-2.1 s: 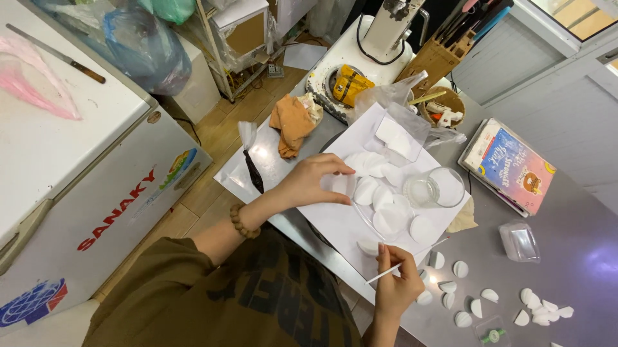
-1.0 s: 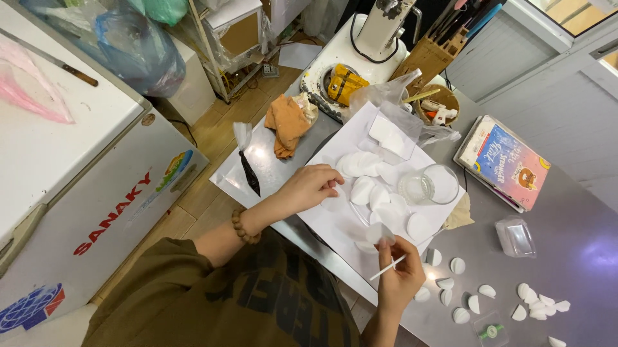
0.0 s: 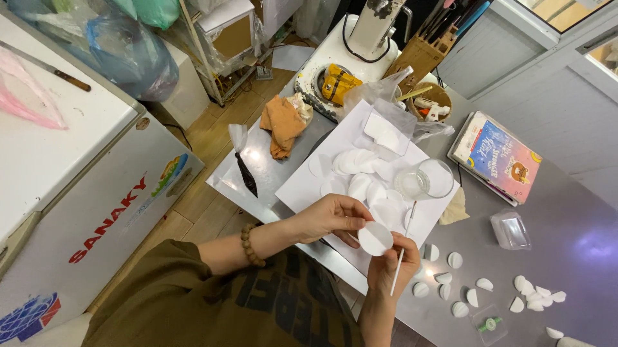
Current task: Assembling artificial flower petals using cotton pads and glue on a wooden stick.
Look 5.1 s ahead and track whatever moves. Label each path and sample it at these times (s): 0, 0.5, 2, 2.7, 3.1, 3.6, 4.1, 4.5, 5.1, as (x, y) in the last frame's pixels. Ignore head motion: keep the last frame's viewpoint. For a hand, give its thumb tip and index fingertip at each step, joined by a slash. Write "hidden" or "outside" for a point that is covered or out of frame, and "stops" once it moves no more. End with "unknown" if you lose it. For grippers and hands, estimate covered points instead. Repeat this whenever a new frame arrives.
thin white paintbrush: (403, 251) (405, 243) (456, 181) (427, 283) (443, 292) (398, 261) (426, 286) (420, 272) (419, 270)
folded white half-round petal: (377, 241) (383, 248) (357, 234) (370, 248) (364, 248) (352, 218) (368, 249) (373, 253) (370, 247)
left hand: (363, 222)/(370, 222) (366, 245)/(373, 237) (339, 238)/(355, 217) (351, 248)/(375, 236) (350, 247)/(369, 235) (341, 233)/(349, 195) (349, 264)/(368, 221) (352, 266)/(368, 228) (360, 254)/(372, 241)
right hand: (393, 254)/(394, 240) (415, 257)/(407, 230) (441, 170)/(441, 179) (427, 291)/(410, 264) (429, 271)/(420, 259) (350, 252)/(382, 253) (369, 278)/(412, 280) (362, 265)/(405, 269) (357, 258)/(396, 265)

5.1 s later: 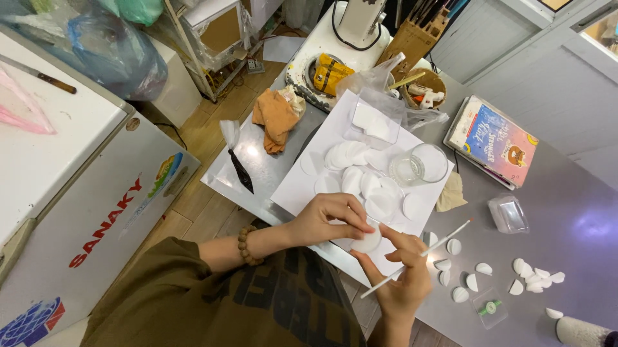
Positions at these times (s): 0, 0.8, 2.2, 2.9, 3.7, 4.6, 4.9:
thin white paintbrush: (415, 260) (439, 286) (433, 268) (414, 287) (458, 245) (442, 263) (388, 248)
folded white half-round petal: (366, 239) (383, 241) (367, 224) (363, 222) (365, 220) (366, 227) (364, 259)
left hand: (355, 246)/(368, 233) (377, 243)/(387, 236) (362, 214)/(373, 210) (358, 213)/(369, 208) (359, 211)/(370, 206) (361, 217)/(373, 214) (363, 249)/(364, 232)
right hand: (352, 251)/(392, 257) (365, 240)/(397, 257) (429, 266)/(426, 244) (406, 283)/(400, 264) (459, 247)/(464, 237) (440, 273)/(437, 256) (368, 251)/(370, 247)

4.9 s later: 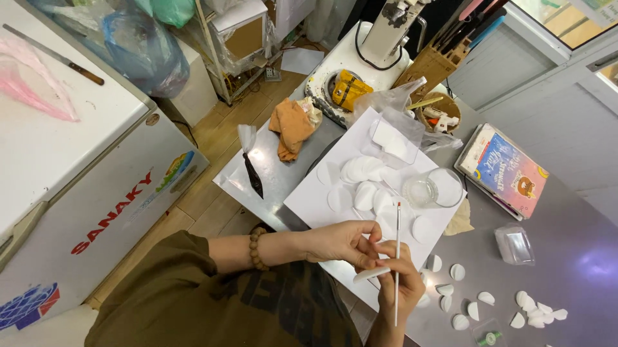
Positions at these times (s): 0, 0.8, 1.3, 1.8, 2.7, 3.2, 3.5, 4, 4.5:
thin white paintbrush: (397, 264) (409, 259) (409, 251) (408, 251) (405, 255) (404, 243) (410, 249) (399, 249) (410, 255)
folded white half-round petal: (372, 274) (381, 241) (381, 225) (379, 228) (379, 234) (386, 226) (387, 228) (376, 237) (383, 236)
thin white round pad: (340, 199) (357, 194) (381, 222) (381, 226) hidden hidden hidden hidden hidden
left hand: (372, 264)/(373, 247) (348, 190)/(352, 183) (367, 220)/(376, 212) (367, 227)/(378, 217) (381, 230)/(384, 222) (382, 227)/(383, 218) (379, 223)/(386, 216) (383, 230)/(392, 223) (367, 265)/(402, 222)
right hand: (376, 266)/(378, 262) (390, 245)/(399, 243) (390, 230)/(398, 233) (388, 229)/(397, 231) (389, 240)/(393, 240) (382, 232)/(392, 229) (394, 236)/(400, 234) (384, 240)/(387, 238) (389, 241)/(398, 241)

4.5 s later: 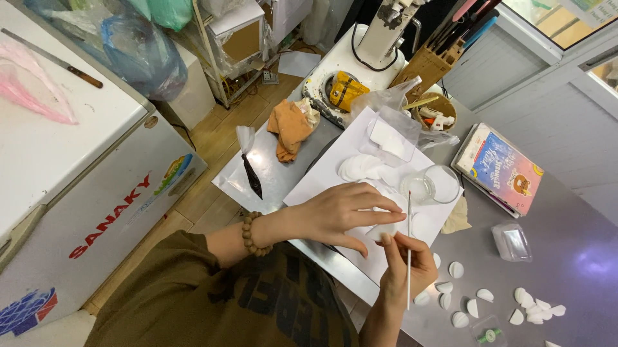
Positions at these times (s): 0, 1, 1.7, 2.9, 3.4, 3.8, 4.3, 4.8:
thin white paintbrush: (408, 251) (438, 269) (482, 306) (515, 321) (469, 295) (403, 248) (409, 252) (409, 257)
folded white half-round petal: (381, 232) (420, 263) (469, 300) hidden hidden hidden hidden hidden
thin white round pad: hidden (344, 195) (344, 195) hidden (352, 185) (368, 219) stops
left hand: (365, 260)/(399, 217) (402, 283)/(432, 253) (460, 324)/(497, 291) (369, 199)/(358, 187) (359, 189)/(353, 188) (361, 206)/(360, 201) (357, 214)/(361, 204) (356, 211)/(363, 199)
right hand: (388, 237)/(396, 237) (425, 278)/(432, 267) (469, 313)/(479, 305) (520, 309)/(519, 304) (468, 280)/(464, 268) (382, 229)/(392, 216) (385, 233)/(389, 231) (383, 238)/(388, 231)

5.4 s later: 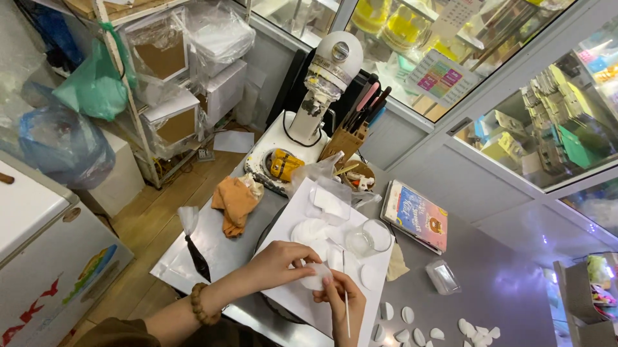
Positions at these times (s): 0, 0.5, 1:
left hand: (312, 273)/(316, 260) (315, 277)/(322, 266) (299, 251)/(300, 233)
right hand: (328, 278)/(325, 271) (333, 287)/(322, 276) (341, 264)/(345, 252)

